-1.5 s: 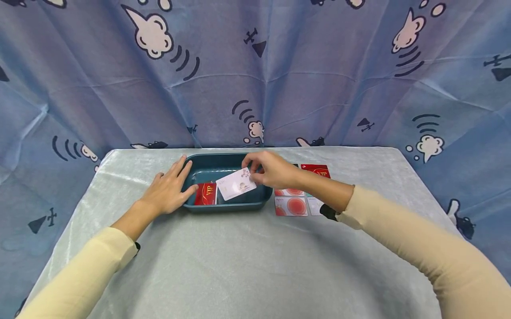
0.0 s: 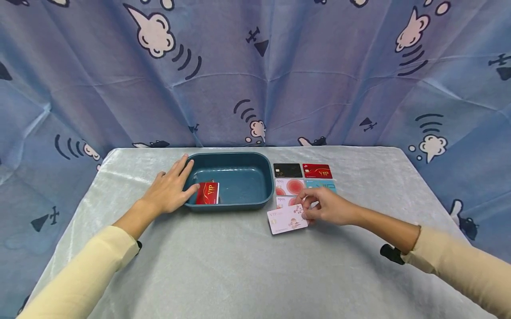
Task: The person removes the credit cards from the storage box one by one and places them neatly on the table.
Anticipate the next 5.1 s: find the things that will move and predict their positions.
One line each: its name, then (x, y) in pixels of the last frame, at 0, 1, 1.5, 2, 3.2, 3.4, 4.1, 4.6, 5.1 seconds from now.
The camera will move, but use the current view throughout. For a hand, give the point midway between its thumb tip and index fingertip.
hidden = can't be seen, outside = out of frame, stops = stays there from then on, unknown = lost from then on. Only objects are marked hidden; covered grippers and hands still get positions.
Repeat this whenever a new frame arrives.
pale pink floral card: (287, 219) (297, 229) (290, 230) stops
right hand: (306, 211) (316, 223) (299, 197) (264, 175) (221, 169) (219, 173) (216, 180) stops

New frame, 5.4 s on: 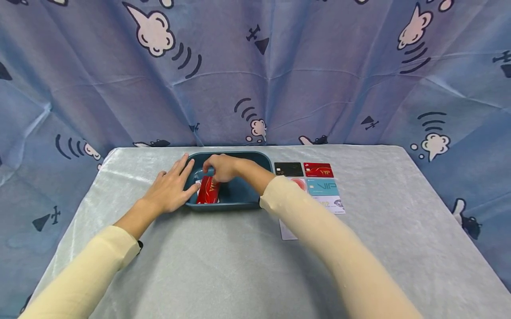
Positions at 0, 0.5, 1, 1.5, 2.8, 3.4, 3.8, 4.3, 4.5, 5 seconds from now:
red VIP card: (208, 191) (209, 190) (215, 190) (232, 193) (269, 185) (297, 200) (322, 215) (340, 224) stops
right hand: (217, 178) (217, 178) (226, 181) (242, 190) (284, 180) (313, 193) (334, 209) (348, 216) (352, 219) (350, 222)

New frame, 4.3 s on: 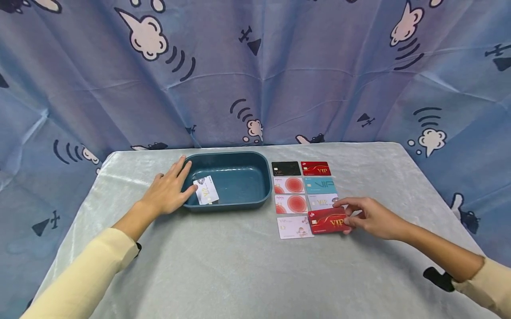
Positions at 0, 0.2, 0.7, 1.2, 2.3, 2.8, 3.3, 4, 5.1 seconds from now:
right hand: (345, 214) (349, 216) (347, 220) (344, 206) (295, 163) (261, 161) (242, 165) (224, 173) (215, 179)

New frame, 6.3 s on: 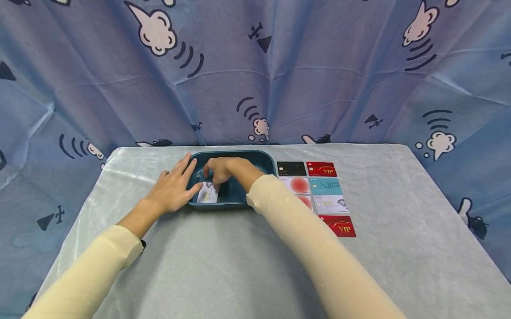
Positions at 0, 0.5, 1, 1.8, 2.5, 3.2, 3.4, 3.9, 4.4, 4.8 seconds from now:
white VIP card with gold lettering: (208, 192) (211, 191) (211, 190) (214, 188) (227, 190) (252, 186) (259, 184) (273, 184) (287, 217) (297, 233)
right hand: (219, 183) (224, 182) (223, 183) (225, 179) (237, 183) (263, 181) (272, 179) (291, 181) (304, 210) (312, 227)

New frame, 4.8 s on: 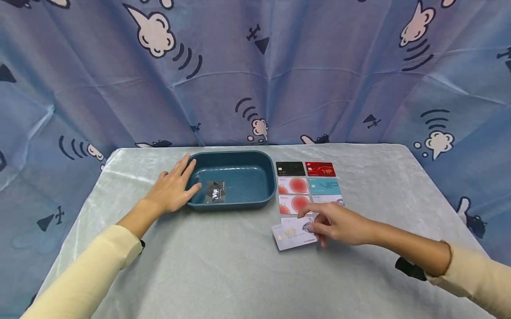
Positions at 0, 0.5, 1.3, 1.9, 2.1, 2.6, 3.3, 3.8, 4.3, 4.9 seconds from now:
white VIP card with gold lettering: (295, 233) (303, 249) (304, 254) stops
right hand: (310, 226) (318, 240) (318, 232) (279, 185) (263, 179) (242, 170) (230, 167) (229, 175) (224, 177) (224, 177)

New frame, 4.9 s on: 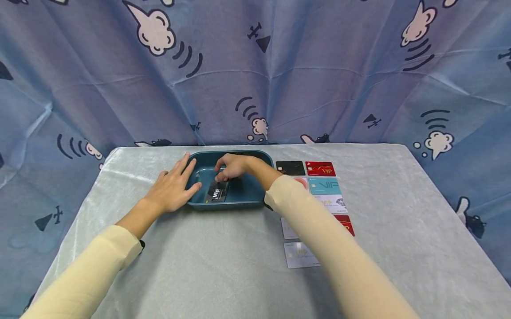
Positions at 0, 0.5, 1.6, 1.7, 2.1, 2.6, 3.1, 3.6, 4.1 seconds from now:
black VIP card with white lettering: (216, 191) (217, 191) (230, 192) (232, 191) (243, 189) (261, 183) (289, 197) (320, 224) hidden
right hand: (224, 176) (228, 176) (242, 183) (245, 183) (257, 182) (277, 176) (306, 190) (338, 217) unknown

